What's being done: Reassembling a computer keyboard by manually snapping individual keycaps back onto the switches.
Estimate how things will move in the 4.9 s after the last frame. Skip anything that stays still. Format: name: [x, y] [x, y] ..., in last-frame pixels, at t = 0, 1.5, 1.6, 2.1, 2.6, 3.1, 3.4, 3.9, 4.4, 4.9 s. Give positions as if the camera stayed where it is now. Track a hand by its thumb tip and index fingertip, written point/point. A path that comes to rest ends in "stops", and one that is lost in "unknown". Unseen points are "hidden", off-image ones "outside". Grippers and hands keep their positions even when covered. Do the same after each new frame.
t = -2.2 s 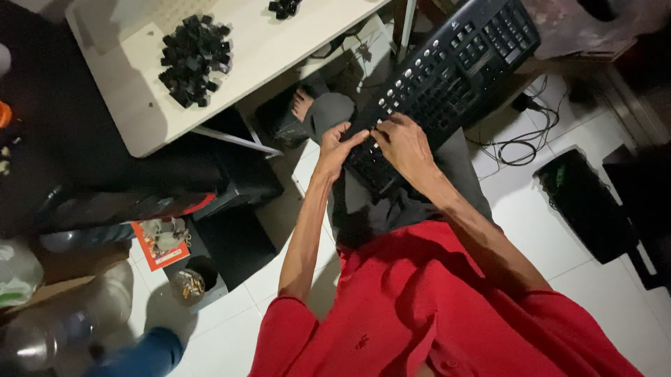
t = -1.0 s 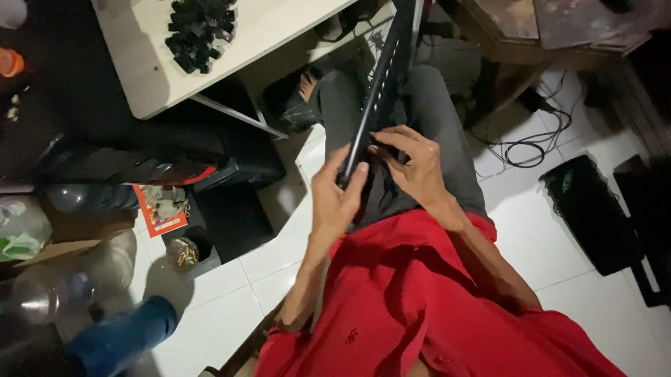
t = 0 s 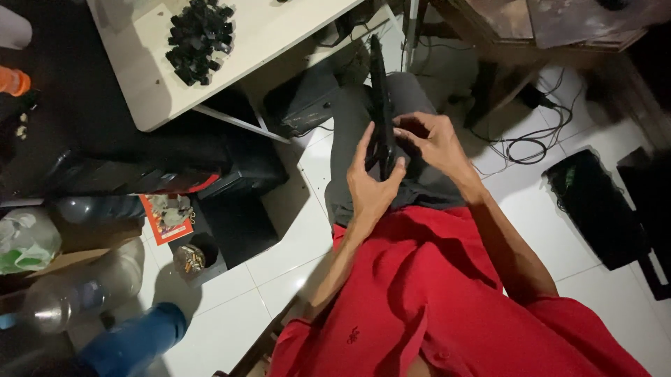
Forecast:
black keyboard: [383, 110] [385, 100] [387, 103] [389, 117] [409, 134] [408, 137] [406, 136] [403, 138] [400, 140] [392, 139]
left hand: [401, 161]/[371, 123] [402, 140]/[389, 108] [408, 132]/[387, 97] [412, 125]/[384, 80] [441, 156]/[397, 100] [440, 176]/[405, 121] [435, 165]/[403, 117] [436, 168]/[402, 121] [435, 180]/[397, 129] [425, 183]/[388, 135]
right hand: [397, 131]/[396, 126] [396, 116]/[395, 112] [400, 104]/[396, 103] [399, 92]/[399, 88] [418, 105]/[415, 100] [418, 122]/[417, 121] [413, 113]/[411, 112] [413, 113]/[421, 126] [405, 121]/[408, 126] [395, 130]/[401, 128]

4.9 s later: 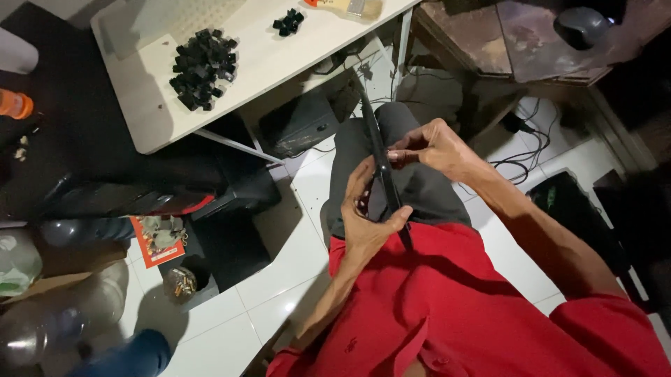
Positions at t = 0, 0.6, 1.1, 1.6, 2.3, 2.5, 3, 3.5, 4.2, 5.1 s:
black keyboard: [383, 168] [367, 171] [332, 168] [322, 170] [386, 145] [386, 142] [391, 142] [394, 141] [396, 149] [390, 151]
left hand: [415, 210]/[379, 164] [387, 208]/[360, 167] [328, 206]/[305, 188] [245, 232]/[235, 205] [311, 144]/[297, 143] [317, 138]/[287, 135] [314, 140]/[306, 130] [320, 110]/[318, 111] [369, 111]/[373, 108] [290, 44]/[283, 36]
right hand: [386, 158]/[391, 157] [377, 159]/[378, 157] [339, 170]/[342, 157] [389, 129]/[408, 106] [486, 119]/[474, 136] [486, 118]/[473, 133] [490, 120]/[477, 124] [486, 123]/[477, 140] [485, 129]/[478, 148] [486, 136]/[485, 137]

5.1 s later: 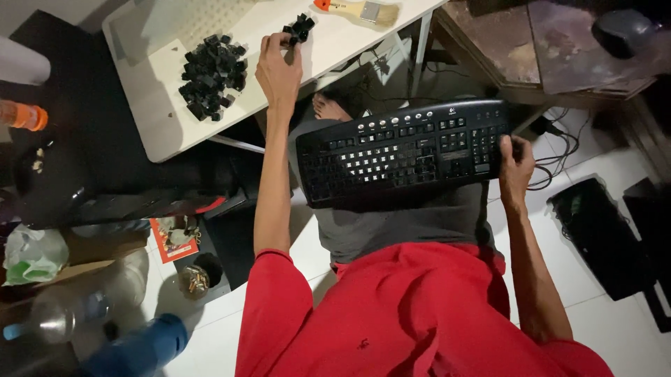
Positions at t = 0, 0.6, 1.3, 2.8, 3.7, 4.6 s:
black keycap: [290, 41] [373, 95] [383, 121] [349, 136] stops
left hand: [297, 46]/[290, 38] [365, 98]/[375, 85] [382, 129]/[379, 114] [346, 124]/[346, 116] [349, 143]/[354, 127] [353, 140]/[355, 131]
right hand: [506, 141]/[506, 140] [441, 120]/[447, 109] [384, 131]/[388, 114] [352, 145]/[348, 136] [354, 148]/[353, 142] [359, 145]/[360, 142]

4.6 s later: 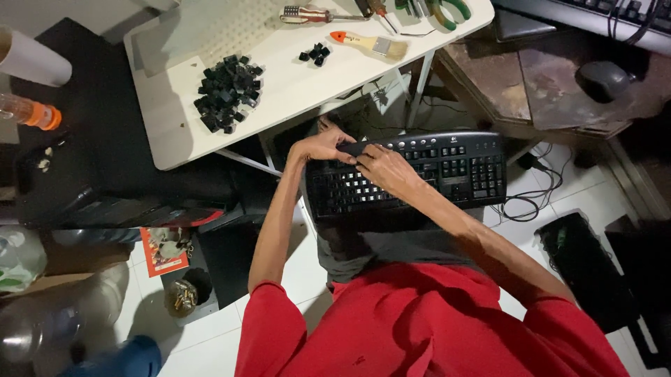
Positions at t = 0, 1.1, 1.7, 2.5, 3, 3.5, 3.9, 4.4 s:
black keyboard: [407, 178] [406, 175] [409, 174] [392, 172] [390, 177] [388, 175] [385, 175] [387, 169]
black keycap: [359, 161] [359, 161] [359, 161] [383, 193] [387, 203] [386, 202] hidden hidden
left hand: [359, 163]/[360, 154] [355, 164]/[358, 151] [355, 163]/[359, 150] [376, 205]/[368, 183] [380, 212]/[373, 192] [378, 210]/[373, 192] [354, 204]/[351, 184] [327, 160]/[336, 155]
right hand: [364, 168]/[365, 165] [362, 163]/[361, 164] [359, 165]/[360, 162] [381, 199]/[388, 186] [386, 209]/[392, 201] [384, 207]/[386, 204] [379, 192]/[386, 185] [352, 92]/[345, 78]

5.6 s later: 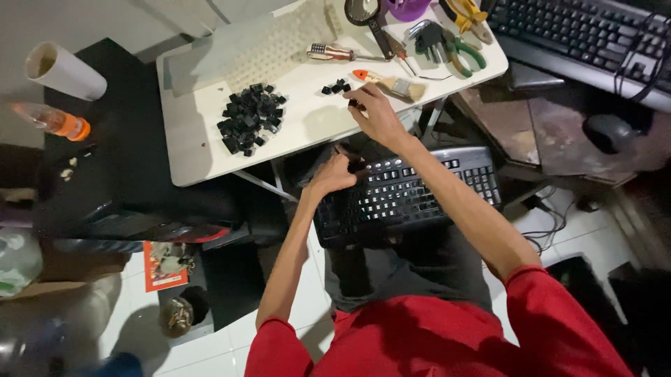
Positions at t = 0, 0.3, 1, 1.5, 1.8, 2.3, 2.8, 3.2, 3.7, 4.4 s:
black keyboard: [405, 195] [405, 196] [417, 204] stops
black keycap: [353, 103] [371, 110] [414, 148] [418, 161] [415, 168] [417, 175] [413, 181] [399, 184] [393, 188] [396, 202]
left hand: [354, 175]/[344, 172] [356, 169]/[344, 173] [378, 174]/[384, 169] [391, 166]/[387, 170] [389, 165]/[385, 167] [384, 171]/[378, 169] [389, 174]/[379, 169] [389, 181]/[379, 166] [386, 185]/[383, 167] [387, 202]/[379, 179]
right hand: [352, 107]/[345, 95] [368, 114]/[365, 101] [420, 152]/[418, 139] [416, 169]/[419, 154] [414, 174]/[414, 163] [416, 177]/[417, 166] [414, 185]/[411, 174] [402, 190]/[398, 180] [395, 191]/[391, 186] [397, 209]/[394, 203]

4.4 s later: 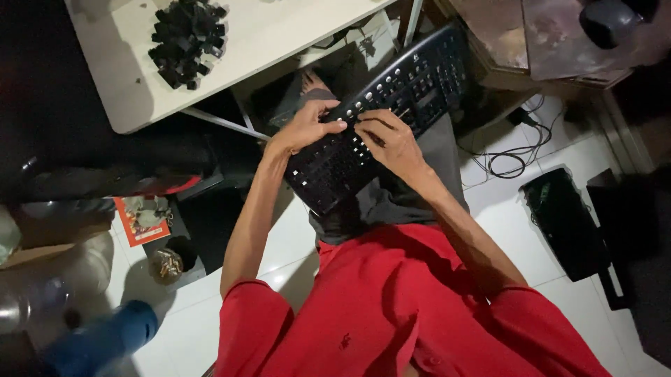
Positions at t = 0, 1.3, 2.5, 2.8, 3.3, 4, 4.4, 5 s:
black keyboard: [377, 121] [381, 130] [388, 126] [388, 129] [391, 124] [371, 141] [368, 119] [372, 124]
black keycap: [356, 123] [372, 160] [377, 168] [379, 169] [382, 169] hidden hidden hidden
black keycap: hidden hidden hidden hidden hidden outside outside [295, 2]
left hand: [350, 126]/[342, 103] [371, 166]/[360, 147] [373, 173]/[369, 158] [374, 175]/[370, 158] [378, 175]/[373, 157] [345, 163]/[342, 142] [333, 116]/[336, 102] [332, 117]/[332, 111]
right hand: [359, 131]/[354, 124] [372, 164]/[375, 151] [379, 174]/[376, 163] [385, 174]/[380, 164] [388, 174]/[381, 167] [350, 145]/[359, 146] [294, 9]/outside [298, 7]/outside

